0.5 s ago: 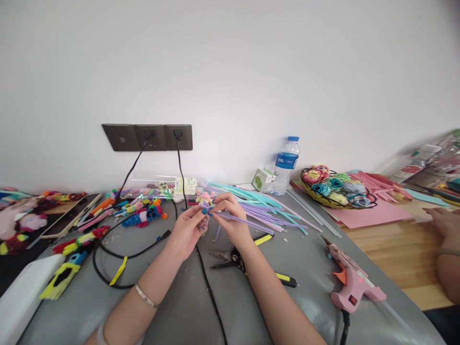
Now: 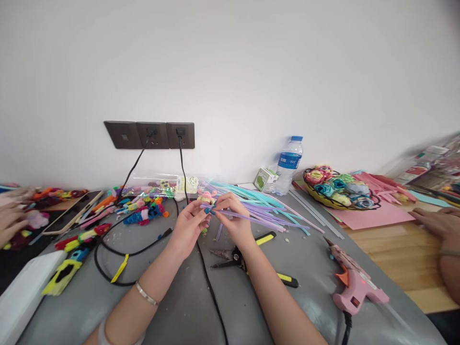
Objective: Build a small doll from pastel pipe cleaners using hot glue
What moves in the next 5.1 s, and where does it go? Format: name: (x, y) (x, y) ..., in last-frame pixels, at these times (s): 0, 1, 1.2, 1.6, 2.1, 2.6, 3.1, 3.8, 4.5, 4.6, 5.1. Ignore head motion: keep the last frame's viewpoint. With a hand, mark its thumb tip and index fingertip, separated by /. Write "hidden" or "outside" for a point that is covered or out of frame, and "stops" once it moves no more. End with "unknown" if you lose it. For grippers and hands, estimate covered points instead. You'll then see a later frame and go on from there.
lavender pipe cleaner: (226, 213) (227, 203) (227, 202) (230, 197) (230, 204) (225, 203) (231, 194) (226, 216) (226, 208) stops
left hand: (210, 208)/(207, 205) (213, 211)/(210, 208) (214, 213)/(211, 211) (215, 219)/(212, 217) (212, 211)/(209, 213) (217, 217)/(212, 217) (218, 219)/(208, 223) (208, 206)/(202, 212) (206, 212)/(209, 211) stops

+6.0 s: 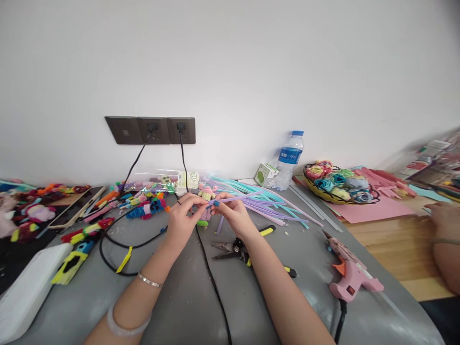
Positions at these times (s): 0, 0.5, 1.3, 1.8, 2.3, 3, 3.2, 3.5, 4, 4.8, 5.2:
left hand: (208, 205)/(209, 206) (212, 209)/(213, 206) (211, 201)/(206, 200) (217, 215)/(208, 206) (218, 226)/(209, 214) (216, 212)/(214, 209) (215, 211)/(214, 209) (211, 212)/(210, 209) (211, 202)/(208, 200) (208, 199)/(204, 198) (214, 212)/(210, 210)
right hand: (215, 201)/(214, 202) (215, 206)/(218, 210) (223, 196)/(221, 195) (221, 203)/(220, 201) (215, 214)/(214, 213) (212, 204)/(216, 202) (214, 200)/(215, 201) (211, 205)/(213, 203) (214, 202)/(221, 200) (220, 198)/(220, 199) (222, 203)/(219, 202)

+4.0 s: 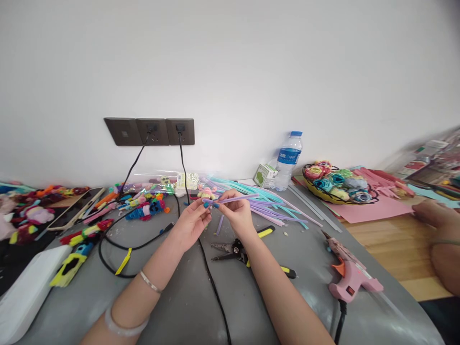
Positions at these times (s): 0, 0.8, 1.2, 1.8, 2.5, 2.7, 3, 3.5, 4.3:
lavender pipe cleaner: (224, 201) (221, 199) (218, 205) (215, 209) (216, 201) (215, 202) (215, 201) (216, 205) (213, 205)
left hand: (210, 203)/(207, 201) (207, 200)/(203, 199) (214, 213)/(209, 211) (214, 217)/(211, 215) (211, 212)/(210, 209) (211, 214)/(211, 209) (213, 210)/(209, 205) (210, 203)/(207, 200) (207, 202)/(206, 203)
right hand: (214, 203)/(220, 201) (219, 199)/(219, 200) (221, 205)/(218, 203) (214, 209)/(213, 207) (213, 203)/(212, 200) (212, 204)/(213, 202) (214, 202)/(216, 200) (213, 205)/(214, 208) (214, 205)/(215, 206)

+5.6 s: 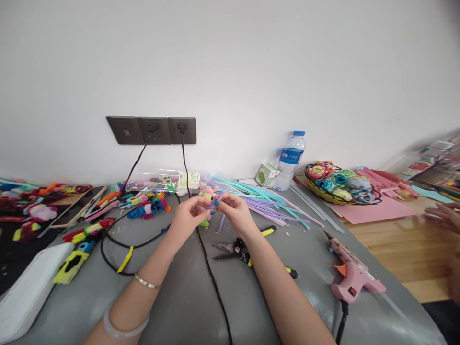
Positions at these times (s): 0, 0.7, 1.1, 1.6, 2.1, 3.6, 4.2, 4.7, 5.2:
pink hot glue gun: (354, 271) (354, 271) (354, 271) (354, 271) (354, 271) (354, 271) (354, 271) (354, 269) (388, 269)
left hand: (211, 212)/(210, 207) (212, 203)/(210, 199) (213, 203)/(210, 200) (211, 203)/(210, 202) (216, 216)/(216, 216) (209, 205)/(210, 201) (210, 203)/(208, 200) (211, 202)/(207, 198) (215, 204)/(211, 201)
right hand: (215, 202)/(218, 203) (217, 199)/(219, 199) (217, 206)/(216, 211) (218, 205)/(219, 207) (215, 212)/(215, 210) (214, 203)/(216, 204) (228, 212)/(225, 203) (344, 273)/(354, 309) (377, 278)/(366, 285)

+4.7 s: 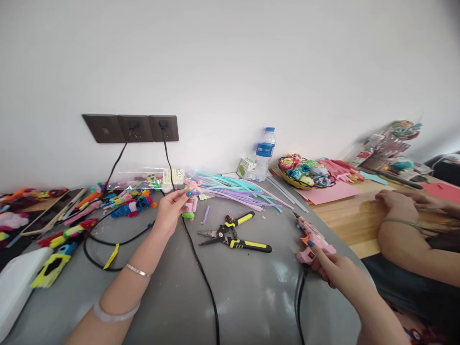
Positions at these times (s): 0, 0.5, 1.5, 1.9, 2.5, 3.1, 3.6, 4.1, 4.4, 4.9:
lavender pipe cleaner: (194, 194) (195, 194) (205, 201) (205, 202) (205, 203) (203, 198) stops
pink hot glue gun: (314, 240) (335, 234) (243, 206) (242, 206) (242, 206) (261, 201) (314, 234) (311, 234) (310, 234) (307, 229)
left hand: (194, 193)/(191, 191) (198, 195)/(195, 194) (205, 203)/(204, 201) (205, 203)/(204, 201) (204, 203)/(204, 201) (203, 199)/(201, 198) (202, 198)/(199, 197) (203, 200)/(199, 198) (202, 200)/(198, 197) (199, 198)/(196, 197)
right hand: (308, 245)/(316, 272) (329, 243)/(323, 251) (246, 217)/(240, 227) (245, 217)/(244, 229) (244, 218)/(242, 228) (263, 212)/(256, 226) (310, 235)/(313, 260) unknown

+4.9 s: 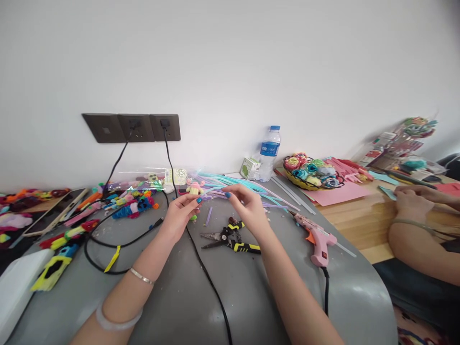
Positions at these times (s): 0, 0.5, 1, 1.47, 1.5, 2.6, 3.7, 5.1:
lavender pipe cleaner: (206, 197) (207, 197) (209, 201) stops
left hand: (202, 199)/(199, 198) (204, 200)/(201, 199) (207, 203)/(204, 201) (209, 205)/(206, 203) (209, 205)/(206, 204) (210, 207)/(208, 205) (212, 209)/(213, 206) (202, 208)/(207, 207)
right hand: (229, 193)/(224, 195) (217, 198)/(217, 197) (214, 201)/(215, 202) (215, 202)/(215, 203) (215, 202)/(215, 203) (215, 203)/(215, 204) (216, 203)/(215, 204) (227, 197)/(218, 196)

